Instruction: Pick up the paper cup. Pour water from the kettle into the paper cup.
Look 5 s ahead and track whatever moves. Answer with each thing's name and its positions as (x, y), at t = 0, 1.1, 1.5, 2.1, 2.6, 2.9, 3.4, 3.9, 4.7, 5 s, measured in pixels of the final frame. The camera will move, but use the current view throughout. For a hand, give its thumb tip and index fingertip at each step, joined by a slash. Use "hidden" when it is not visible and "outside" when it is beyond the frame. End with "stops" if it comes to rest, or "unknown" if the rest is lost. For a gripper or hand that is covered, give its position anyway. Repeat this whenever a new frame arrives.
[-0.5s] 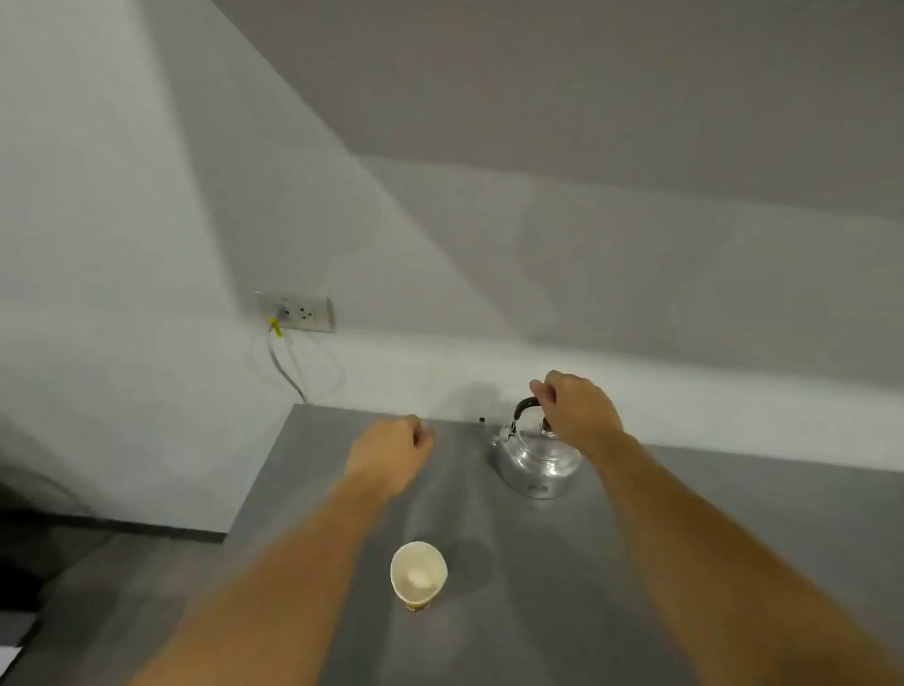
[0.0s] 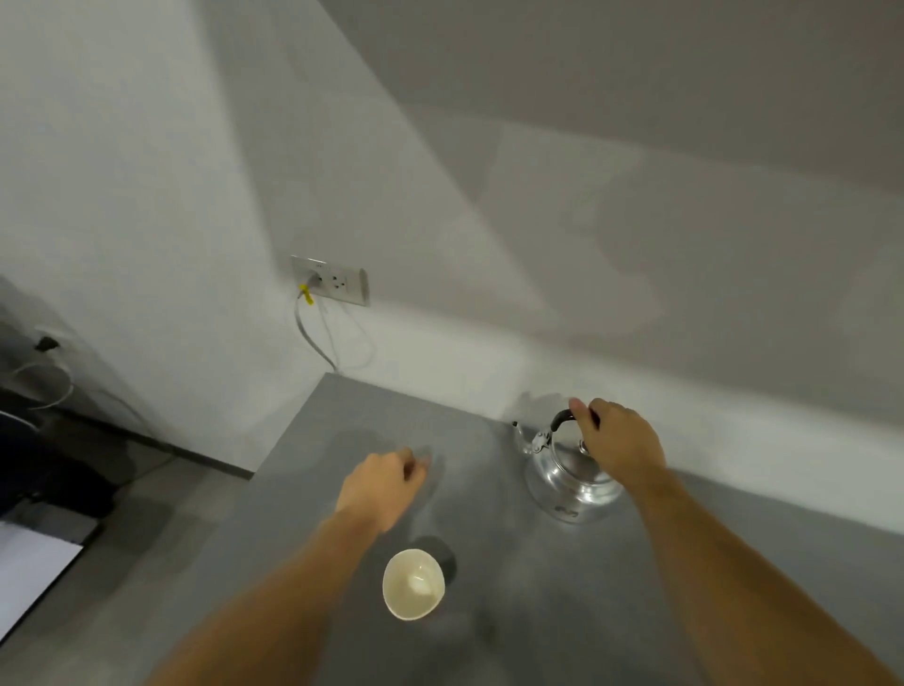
silver metal kettle with black handle: (571, 472) (554, 598) (527, 621) (520, 603) (528, 587) (532, 586) (534, 586) (535, 584) (540, 577) (541, 574)
left hand: (422, 459)/(403, 483) (410, 658)/(401, 564) (424, 646)/(409, 568) (424, 632)/(413, 571) stops
right hand: (577, 400)/(593, 433) (505, 511)/(568, 542) (454, 541)/(522, 563) (431, 540)/(485, 564) (440, 541)/(473, 557) (437, 539)/(470, 556) (441, 540)/(469, 558) (438, 544)/(464, 560) (439, 541)/(460, 555) (440, 539)/(458, 553)

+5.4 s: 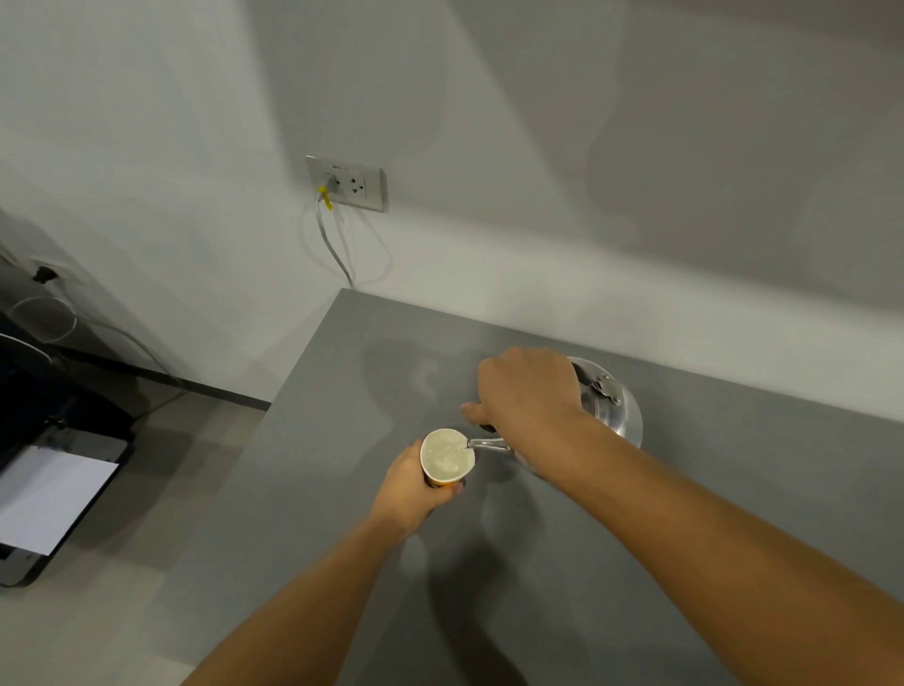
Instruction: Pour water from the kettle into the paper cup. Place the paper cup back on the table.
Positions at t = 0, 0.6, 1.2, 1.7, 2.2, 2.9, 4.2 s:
silver metal kettle with black handle: (573, 420) (573, 419) (571, 434) (561, 469) (570, 482) (605, 488) (593, 357)
left hand: (462, 489)/(451, 447) (460, 490)/(452, 449) (462, 490)/(453, 448) (463, 493)/(455, 450) (463, 490)/(444, 450) (476, 482)/(442, 429) (485, 340)/(473, 353)
right hand: (480, 398)/(503, 399) (482, 395)/(502, 399) (495, 394)/(524, 398) (505, 404)/(560, 423) (532, 406)/(578, 447) (605, 397)/(670, 444) (585, 296)/(617, 321)

